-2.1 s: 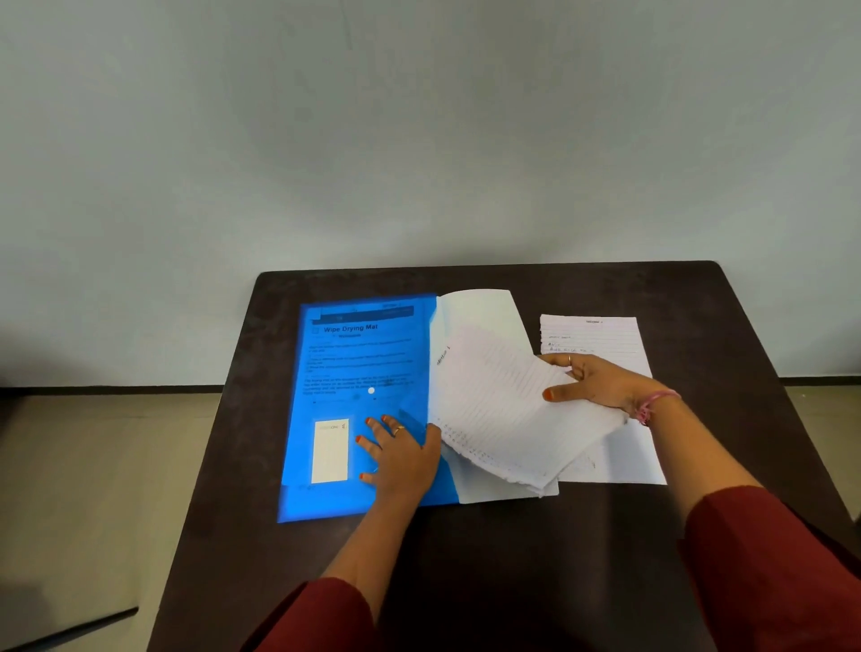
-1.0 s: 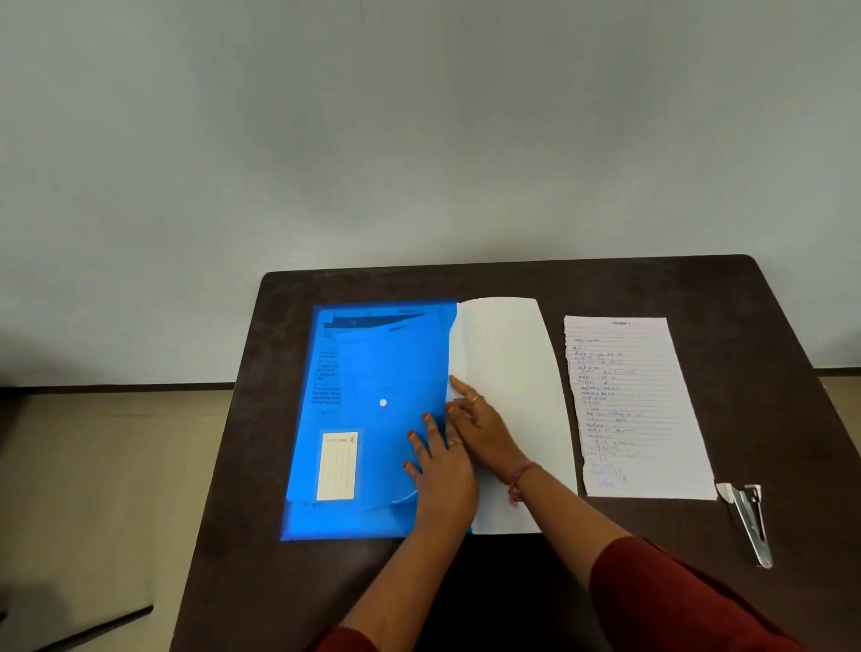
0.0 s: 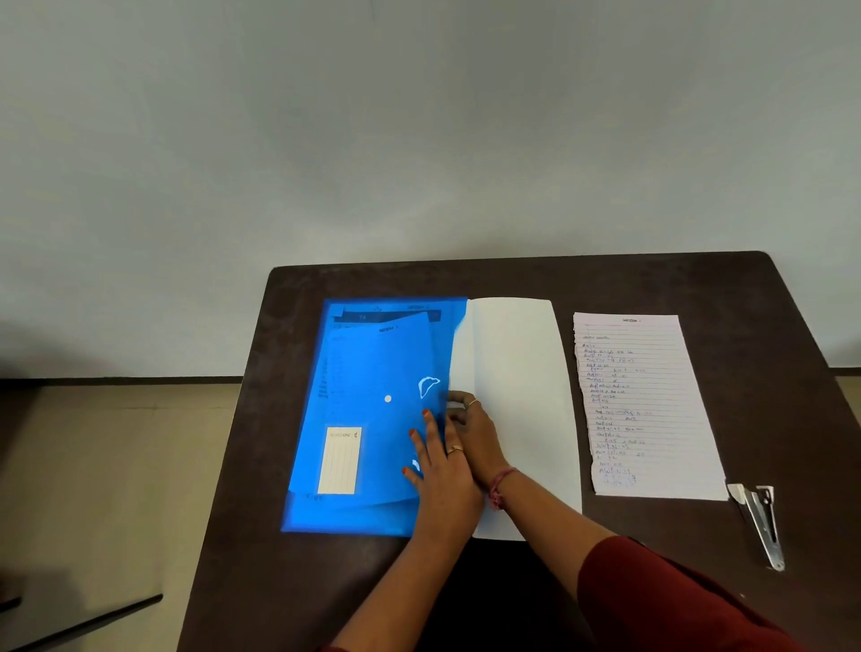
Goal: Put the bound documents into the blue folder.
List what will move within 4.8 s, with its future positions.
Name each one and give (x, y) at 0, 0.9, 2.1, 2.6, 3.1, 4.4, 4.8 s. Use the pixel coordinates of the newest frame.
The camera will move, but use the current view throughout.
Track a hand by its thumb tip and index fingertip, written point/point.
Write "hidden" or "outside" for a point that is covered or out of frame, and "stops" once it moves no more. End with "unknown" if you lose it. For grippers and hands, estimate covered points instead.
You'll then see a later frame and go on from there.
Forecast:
stapled lined sheets with faint writing: (377, 403) (363, 402) stops
stapled lined sheets with blue handwriting: (644, 402) (644, 402) (644, 402) (648, 403) (649, 379) (586, 421) (579, 463)
left hand: (454, 467)/(438, 409) (456, 469)/(439, 408) (629, 466)/(612, 448) (621, 444)/(604, 444) (594, 418)/(589, 406) (470, 458)/(399, 434) (446, 454)/(407, 436)
right hand: (445, 412)/(443, 397) (432, 415)/(433, 419) (666, 433)/(715, 407) (665, 435)/(708, 411) (658, 409)/(676, 406) (652, 461)/(649, 442) (661, 474)/(643, 455)

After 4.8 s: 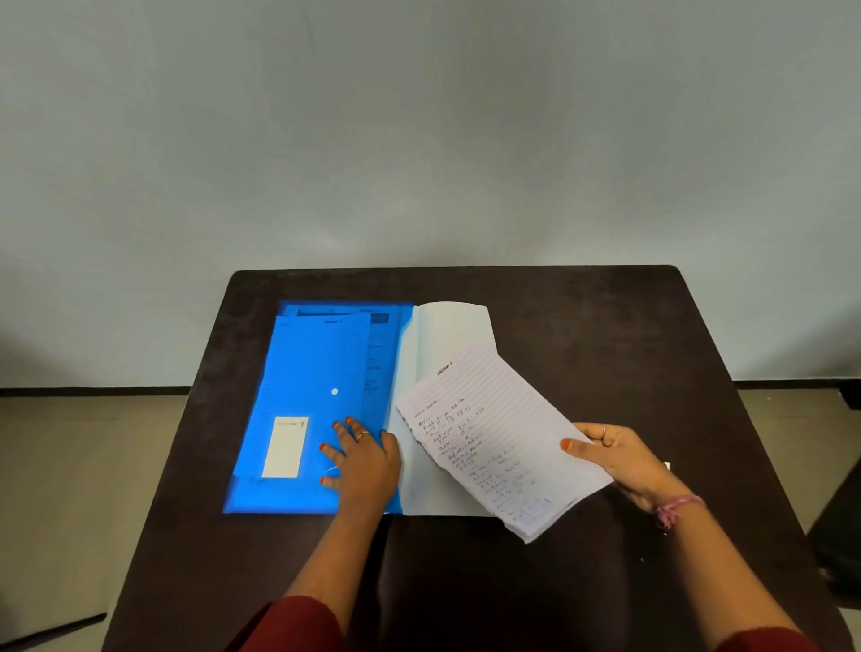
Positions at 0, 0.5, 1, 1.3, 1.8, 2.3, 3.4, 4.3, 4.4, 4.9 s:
blue plastic folder with white flap: (374, 405) (374, 407) (375, 412) (376, 413) (379, 407) (379, 404) (384, 405) (401, 415) (414, 420) (460, 444)
stapled lined sheets with blue handwriting: (498, 438) (450, 432) (401, 393) (380, 393) (332, 393) (315, 393) (320, 393) (331, 398) (344, 404) (392, 432)
left hand: (382, 434)/(348, 420) (379, 439)/(368, 404) (385, 444)/(375, 402) (385, 456)/(373, 402) (391, 457)/(376, 398) (397, 458)/(375, 396) (410, 460)/(380, 394) (388, 439)/(345, 395) (401, 446)/(355, 401) (465, 483)/(406, 431)
right hand: (564, 444)/(553, 430) (506, 425)/(497, 415) (460, 385)/(459, 365) (431, 392)/(437, 367) (370, 421)/(381, 385) (363, 407)/(373, 386) (369, 409)/(375, 407) (456, 473)/(467, 428) (470, 481)/(480, 433) (541, 501)/(547, 448)

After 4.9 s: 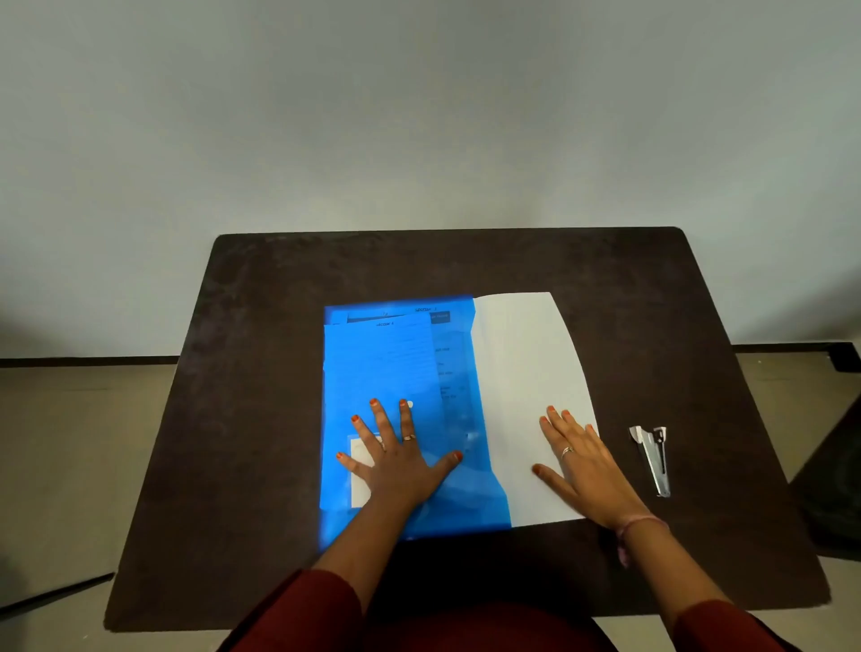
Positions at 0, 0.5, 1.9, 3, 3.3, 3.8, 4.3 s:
stapled lined sheets with blue handwriting: (385, 401) (382, 405) (397, 405) (424, 397) stops
left hand: (459, 449)/(399, 399) (400, 423)/(327, 398) (377, 442)/(353, 412) (459, 446)/(445, 391) (458, 445)/(445, 390) (462, 461)/(455, 390) (455, 472)/(432, 427)
right hand: (534, 466)/(541, 414) (556, 397)/(585, 379) (575, 383)/(572, 383) (470, 403)/(467, 397) (464, 408)/(462, 394) (442, 441)/(459, 395) (445, 451)/(466, 410)

